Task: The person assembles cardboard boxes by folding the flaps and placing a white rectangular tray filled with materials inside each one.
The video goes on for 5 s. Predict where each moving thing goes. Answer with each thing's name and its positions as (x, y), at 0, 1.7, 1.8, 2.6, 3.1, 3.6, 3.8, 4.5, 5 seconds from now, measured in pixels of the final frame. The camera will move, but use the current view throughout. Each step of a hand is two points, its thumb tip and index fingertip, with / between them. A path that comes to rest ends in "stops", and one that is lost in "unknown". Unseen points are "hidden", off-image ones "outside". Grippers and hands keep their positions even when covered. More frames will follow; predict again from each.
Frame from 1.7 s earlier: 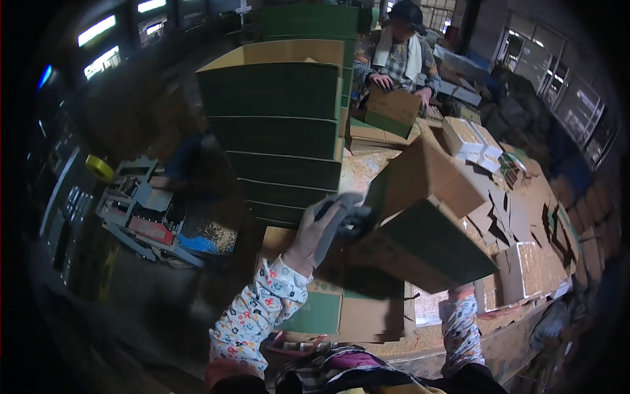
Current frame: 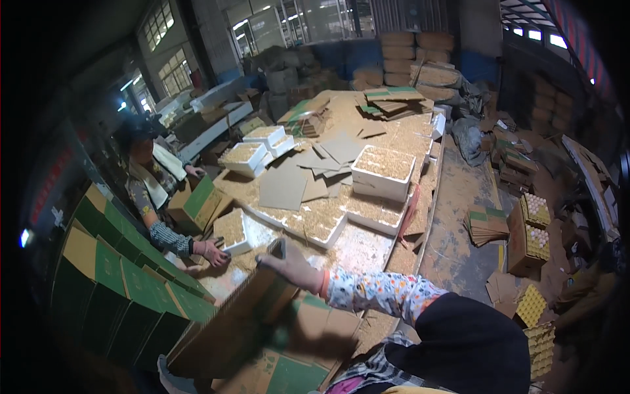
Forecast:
green and brown cardboard box: (231, 325) (250, 339) (246, 352) (266, 350) (290, 362) (261, 351) (265, 354) (269, 353) (276, 364)
white foam tray filled with husks: (383, 168) (383, 168) (383, 168) (370, 208) (245, 334) (262, 339) (256, 344) (263, 340) (264, 346)
cardboard liner sheet: (282, 186) (282, 186) (282, 186) (282, 186) (282, 186) (282, 186) (288, 181) (273, 246) (272, 269)
left hand: (168, 362)/(172, 356) (212, 356)/(196, 344) (207, 359)/(193, 349) (216, 361)/(204, 355) (200, 347)/(204, 339) (209, 349)/(199, 343) (212, 345)/(199, 345) (210, 354)/(198, 352) (216, 358)/(203, 355)
right hand: (257, 255)/(265, 243) (282, 316)/(263, 291) (355, 211)/(359, 201) (395, 224)/(388, 221) (279, 314)/(268, 313) (286, 223)/(289, 206) (293, 212)/(297, 189) (286, 264)/(283, 240) (281, 297)/(281, 272)

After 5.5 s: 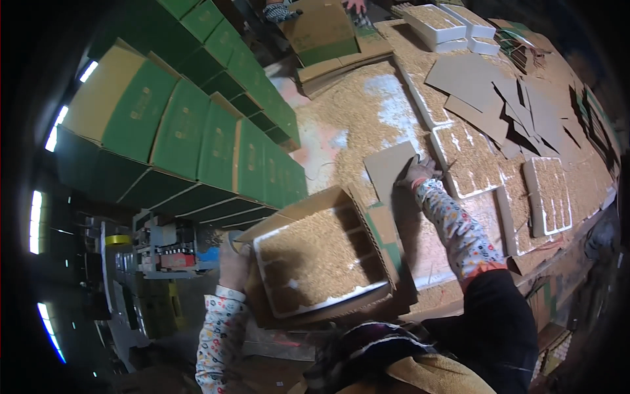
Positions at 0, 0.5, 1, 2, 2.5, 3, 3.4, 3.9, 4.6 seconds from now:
green and brown cardboard box: (317, 258) (319, 255) (305, 271) (89, 51) (99, 97) (99, 97) (84, 105) (121, 64) hidden
cardboard liner sheet: (392, 170) (275, 222) (301, 265) hidden hidden hidden hidden hidden hidden
stack of green boxes: (182, 148) (182, 148) (182, 148) (182, 148) (181, 157) (241, 104) (195, 135) (204, 122) (194, 148)
left hand: (248, 246)/(237, 232) (248, 249)/(237, 237) (301, 297)/(304, 267) (81, 203)/(78, 206) (111, 184)/(118, 170) (189, 113)/(202, 106) (172, 170)/(181, 163) (212, 197)/(231, 191) (227, 235)/(237, 231)
right hand: (400, 191)/(422, 164) (322, 236)/(318, 230) (334, 291)/(324, 264) outside/(179, 9) (179, 95)/(193, 97) (267, 94)/(269, 92) (254, 191)/(249, 182) (277, 181)/(280, 170) (371, 173)/(371, 165)

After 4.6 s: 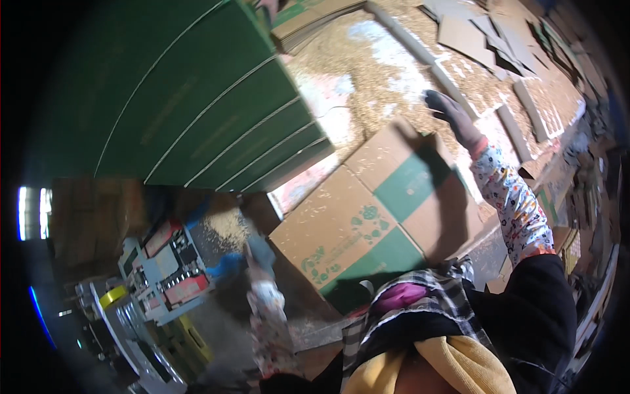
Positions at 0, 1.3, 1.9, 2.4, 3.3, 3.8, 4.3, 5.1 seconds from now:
pile of flattened cartons: (369, 217) (504, 222) (499, 200) (499, 200) (499, 200) (498, 181) (454, 196) (454, 196)
green and brown cardboard box: (369, 217) (527, 170) (570, 137) (543, 145) (463, 68) (550, 83) (619, 151) (610, 232)
left hand: (251, 237)/(261, 227) (510, 198)/(500, 184) (450, 228)/(425, 230) (341, 198)/(321, 209) (404, 204)/(385, 200) (500, 205)/(483, 186) (531, 300)/(495, 343) unknown
right hand: (440, 98)/(427, 93) (573, 165)/(563, 155) (608, 156)/(605, 145) (591, 173)/(587, 161) (483, 72)/(484, 67) (598, 126)/(593, 112) unknown

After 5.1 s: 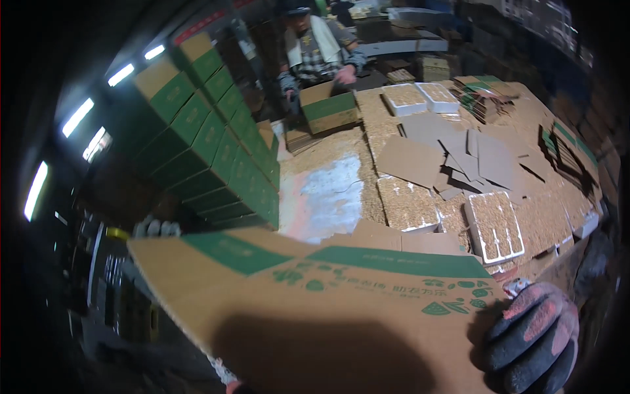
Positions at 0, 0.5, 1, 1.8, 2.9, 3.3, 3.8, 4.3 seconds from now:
green and brown cardboard box: (335, 305) (366, 283) (393, 220) (395, 240) (394, 230) (395, 233) (398, 227) (405, 248)
white foam tray filled with husks: (494, 227) (494, 227) (494, 227) (494, 227) (494, 227) (512, 203) (478, 171) (455, 170)
left hand: (135, 241)/(146, 214) (192, 233)/(199, 219) (302, 204)/(303, 191) (357, 297)/(371, 274) (348, 202)/(343, 188) (349, 203)/(347, 191) (346, 187)/(347, 179) (345, 169)/(361, 173)
right hand: (538, 346)/(529, 351) (478, 284)/(476, 262) (477, 180)/(472, 181) (424, 210)/(439, 185) (483, 213)/(483, 205) (518, 229)/(522, 231) (507, 178)/(491, 177) (449, 170)/(451, 173)

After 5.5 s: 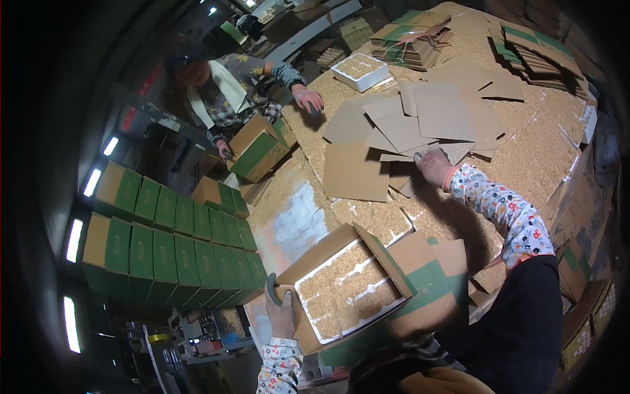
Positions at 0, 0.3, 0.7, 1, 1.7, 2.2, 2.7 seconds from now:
green and brown cardboard box: (343, 288) (332, 294) (306, 357) (303, 347) (295, 353) (251, 340) (248, 333)
cardboard liner sheet: (408, 158) (373, 204) (294, 338) (304, 347) (295, 357) (247, 342) (246, 336)
left hand: (289, 296)/(274, 279) (287, 289)/(273, 275) (286, 315)/(286, 298) (336, 331)/(335, 309) (330, 332)/(324, 324) (295, 358)/(296, 356) (313, 309)/(306, 301)
right hand: (425, 160)/(423, 155) (411, 149)/(387, 117) (300, 345)/(295, 331) (342, 324)/(341, 304) (381, 303)/(384, 298) (293, 321)/(296, 314) (417, 280)/(418, 266)

